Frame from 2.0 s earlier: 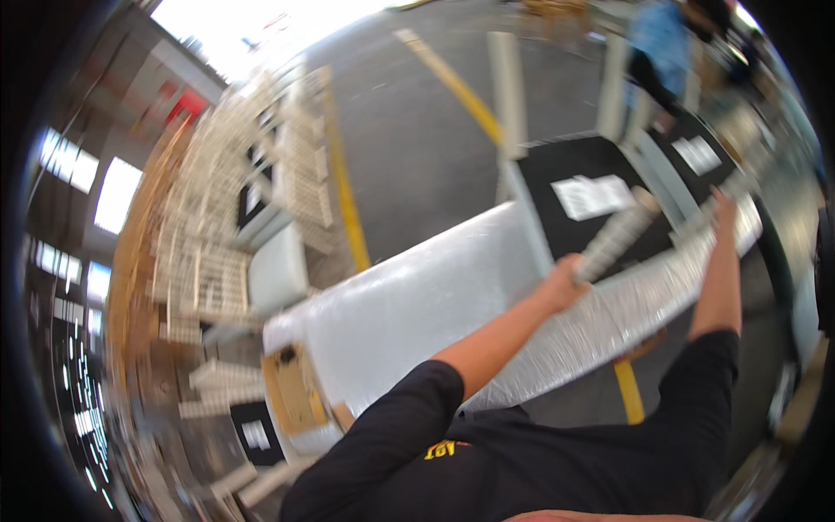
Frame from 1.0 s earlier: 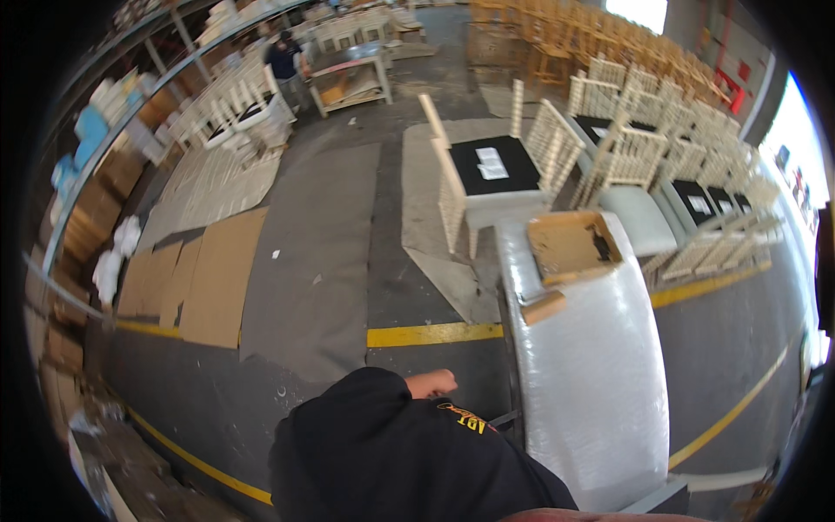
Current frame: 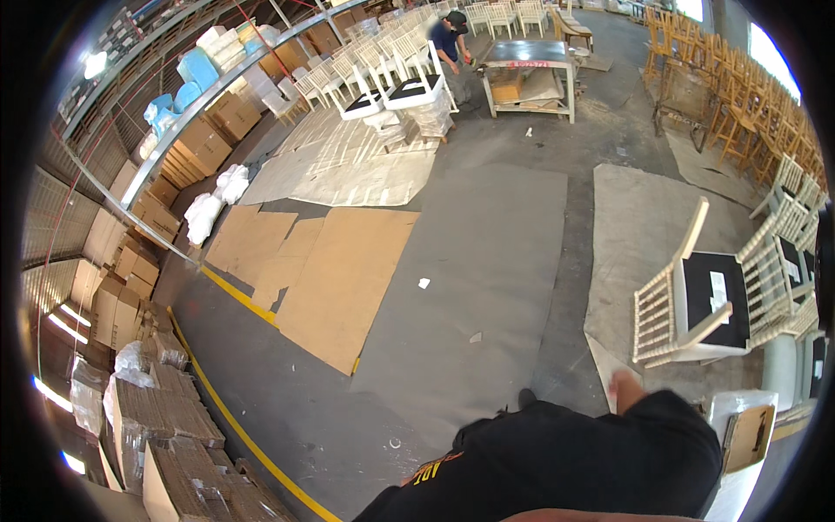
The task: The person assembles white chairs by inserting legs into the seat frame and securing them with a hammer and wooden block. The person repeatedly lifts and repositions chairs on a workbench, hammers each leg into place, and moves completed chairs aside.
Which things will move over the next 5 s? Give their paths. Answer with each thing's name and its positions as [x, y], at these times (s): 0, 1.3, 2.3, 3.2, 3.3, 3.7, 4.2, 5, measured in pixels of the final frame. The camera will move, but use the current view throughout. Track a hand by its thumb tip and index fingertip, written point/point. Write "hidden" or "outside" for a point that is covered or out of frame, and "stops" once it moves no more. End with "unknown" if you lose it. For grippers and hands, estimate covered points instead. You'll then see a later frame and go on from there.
white chair with black seat underside: [363, 103] [363, 103] [363, 103] [363, 103] [363, 103] [363, 103] [363, 103] [323, 83]
left hand: [426, 458]/[433, 466] [405, 173]/[400, 177] [380, 98]/[382, 104] [350, 74]/[353, 71] [351, 74]/[354, 71] [341, 81]/[344, 84] [315, 110]/[316, 111] [300, 104]/[300, 104]
right hand: [602, 355]/[598, 361] [479, 155]/[480, 160] [449, 122]/[448, 123] [424, 103]/[423, 106] [419, 102]/[419, 105] [396, 109]/[394, 113] [345, 91]/[350, 87] [328, 82]/[329, 81]

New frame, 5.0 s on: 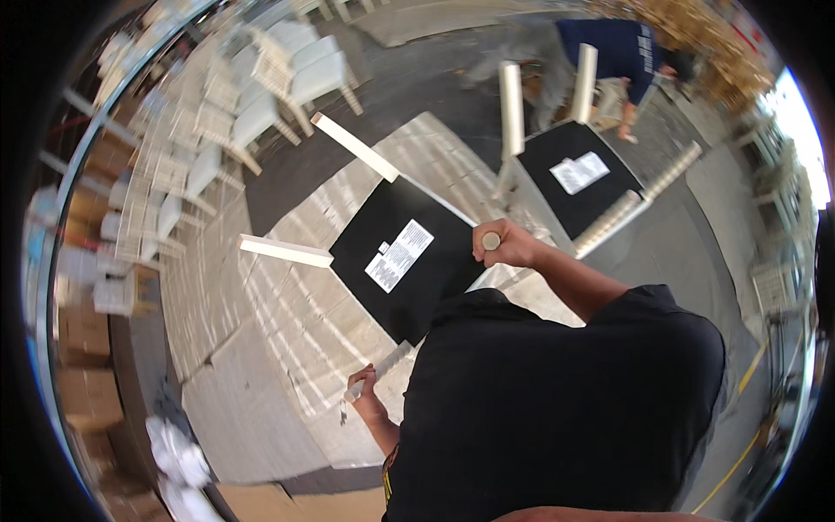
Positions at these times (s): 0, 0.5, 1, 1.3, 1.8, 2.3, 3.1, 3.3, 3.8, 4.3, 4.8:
white chair with black seat underside: [404, 256] [356, 304] [370, 380] [404, 395] [520, 441] [602, 459] [671, 472] [692, 467] [745, 468] [775, 434] [779, 412]
left hand: [375, 367]/[369, 364] [413, 375]/[409, 378] [425, 378]/[429, 374] [415, 389]/[418, 380] [519, 460]/[517, 455] [635, 466]/[635, 461] [700, 471]/[699, 468] [724, 463]/[723, 459] [767, 460]/[765, 458] [786, 427]/[785, 425] [791, 411]/[791, 410]
right hand: [488, 261]/[485, 253] [338, 251]/[334, 249] [278, 378]/[276, 383] [300, 435]/[299, 440] outside outside outside outside outside unknown

